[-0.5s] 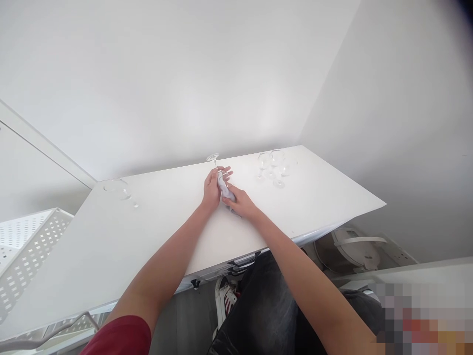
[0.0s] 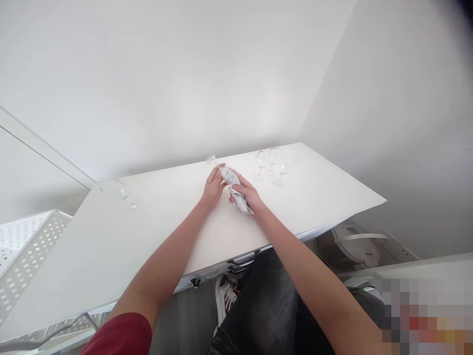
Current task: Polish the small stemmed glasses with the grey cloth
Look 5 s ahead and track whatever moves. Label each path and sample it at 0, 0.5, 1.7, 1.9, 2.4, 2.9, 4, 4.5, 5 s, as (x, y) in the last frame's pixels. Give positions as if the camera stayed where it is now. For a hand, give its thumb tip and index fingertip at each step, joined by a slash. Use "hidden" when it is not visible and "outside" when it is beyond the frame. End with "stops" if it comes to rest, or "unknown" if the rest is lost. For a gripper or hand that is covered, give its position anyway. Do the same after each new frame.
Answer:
grey cloth: (236, 191) (238, 192) (235, 191) (241, 191) (251, 190) (238, 184) (227, 196) (248, 189) (242, 188)
small stemmed glass: (224, 173) (225, 174) (222, 174) (226, 176) (235, 192) (229, 180) (201, 173) (230, 182) (236, 180)
left hand: (220, 169)/(225, 167) (225, 173)/(226, 164) (225, 178)/(221, 166) (229, 182)/(227, 173) (229, 180)/(241, 193) (236, 186)/(233, 183) (219, 173)/(212, 176) (230, 177)/(235, 183) (231, 177)/(236, 196)
right hand: (232, 187)/(227, 172) (236, 184)/(231, 173) (230, 187)/(231, 176) (236, 182)/(236, 181) (246, 179)/(248, 182) (240, 179)/(242, 176) (237, 182)/(235, 183) (258, 172)/(256, 174) (248, 173)/(242, 174)

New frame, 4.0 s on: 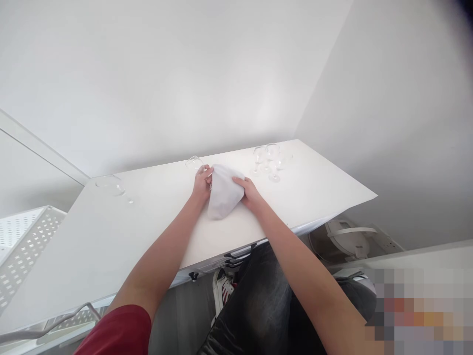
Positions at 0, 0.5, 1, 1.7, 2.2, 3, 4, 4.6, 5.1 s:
grey cloth: (224, 191) (244, 185) (239, 184) (243, 187) (241, 181) (239, 187) (236, 188) (232, 196) (234, 194)
small stemmed glass: (197, 169) (227, 177) (233, 176) (237, 179) (231, 175) (234, 180) (236, 173) (227, 176) (219, 170)
left hand: (215, 169)/(209, 172) (226, 173)/(232, 179) (228, 173)/(232, 191) (232, 177)/(239, 191) (221, 169)/(225, 192) (233, 176)/(231, 193) (230, 174)/(229, 175) (226, 173)/(228, 165) (213, 166)/(223, 162)
right hand: (233, 178)/(232, 179) (254, 168)/(252, 170) (244, 168)/(239, 170) (250, 166)/(243, 174) (240, 181)/(236, 179) (235, 178)/(237, 167) (231, 177)/(231, 174) (223, 180)/(224, 180) (230, 179)/(223, 186)

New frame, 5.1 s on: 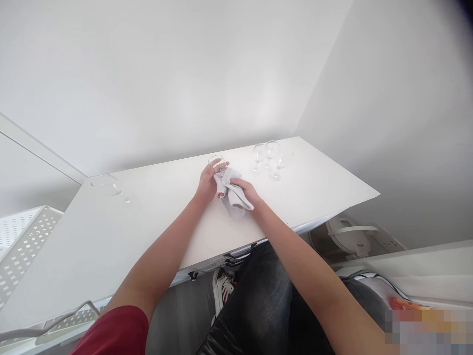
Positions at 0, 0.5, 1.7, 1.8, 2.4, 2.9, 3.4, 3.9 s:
grey cloth: (234, 192) (232, 192) (235, 203) (228, 198) (232, 186) (239, 182) (229, 189) (230, 197)
left hand: (212, 164)/(223, 160) (216, 165)/(223, 161) (216, 167)/(222, 160) (217, 166)/(221, 160) (203, 162)/(211, 160) (223, 172)/(216, 158) (213, 167)/(216, 157) (217, 168)/(227, 163)
right hand: (230, 178)/(222, 184) (227, 180)/(227, 178) (226, 184)/(229, 189) (220, 188)/(229, 192) (233, 174)/(232, 175) (250, 166)/(242, 167) (227, 179)/(226, 182) (227, 177)/(225, 180)

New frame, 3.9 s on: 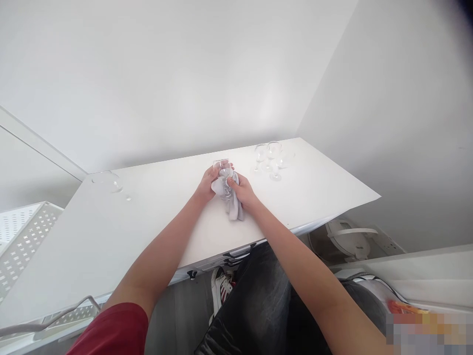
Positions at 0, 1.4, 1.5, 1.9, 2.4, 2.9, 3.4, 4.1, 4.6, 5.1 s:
grey cloth: (231, 196) (230, 212) (236, 214) (262, 212) (262, 212) (231, 212) (141, 224) (225, 201) (240, 211) (232, 189)
small stemmed glass: (222, 172) (227, 169) (233, 169) (265, 168) (263, 167) stops
small stemmed glass: (112, 183) (112, 183) (112, 183) (112, 183) (112, 183) (112, 183) (106, 182) (240, 165) (219, 175) (214, 170)
left hand: (218, 168)/(228, 162) (222, 167)/(222, 156) (217, 163)/(222, 158) (218, 164)/(225, 166) (220, 165)/(226, 167) (198, 162)/(206, 163) (197, 162)/(203, 163) (227, 171)/(237, 169) (212, 163)/(216, 165) (208, 161)/(212, 164)
right hand: (228, 177)/(226, 179) (227, 195)/(224, 186) (232, 194)/(230, 185) (261, 192)/(260, 182) (262, 192)/(260, 180) (230, 207)/(226, 203) (106, 199)/(91, 182) (237, 171)/(237, 179) (244, 180)/(242, 184) (229, 174)/(231, 177)

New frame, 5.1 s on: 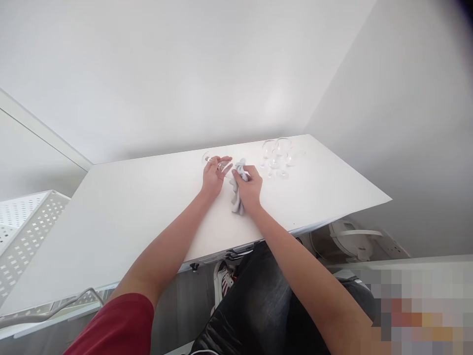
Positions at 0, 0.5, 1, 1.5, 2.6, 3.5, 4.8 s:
grey cloth: (239, 186) (225, 181) (221, 174) (224, 172) (238, 185) (251, 178) (245, 171)
small stemmed glass: (220, 166) (218, 165) (219, 166) (221, 164) (226, 167) (237, 175) (241, 168)
left hand: (215, 157)/(219, 160) (213, 155)/(218, 158) (215, 155)/(222, 160) (217, 155)/(225, 158) (232, 166)/(230, 163) (245, 185)/(246, 160) (236, 173)/(241, 181)
right hand: (237, 171)/(239, 174) (223, 191)/(219, 178) (224, 190)/(217, 179) (227, 188)/(218, 179) (234, 185)/(233, 178) (254, 179)/(259, 178) (255, 166)/(252, 175)

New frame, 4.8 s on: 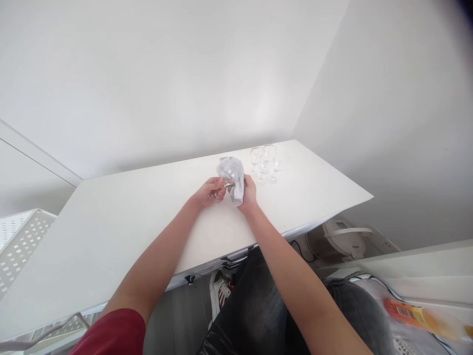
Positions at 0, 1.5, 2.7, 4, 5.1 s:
grey cloth: (234, 177) (217, 173) (220, 175) (211, 178) (205, 192)
small stemmed glass: (229, 176) (220, 176) (206, 167) (210, 169) (196, 174)
left hand: (224, 180)/(230, 187) (225, 185)/(220, 191) (205, 173)/(206, 179) (212, 176)/(207, 179) (195, 165)/(198, 164)
right hand: (242, 172)/(241, 182) (221, 167)/(222, 174) (220, 172)/(219, 169) (209, 174)/(206, 171) (201, 184)/(205, 185)

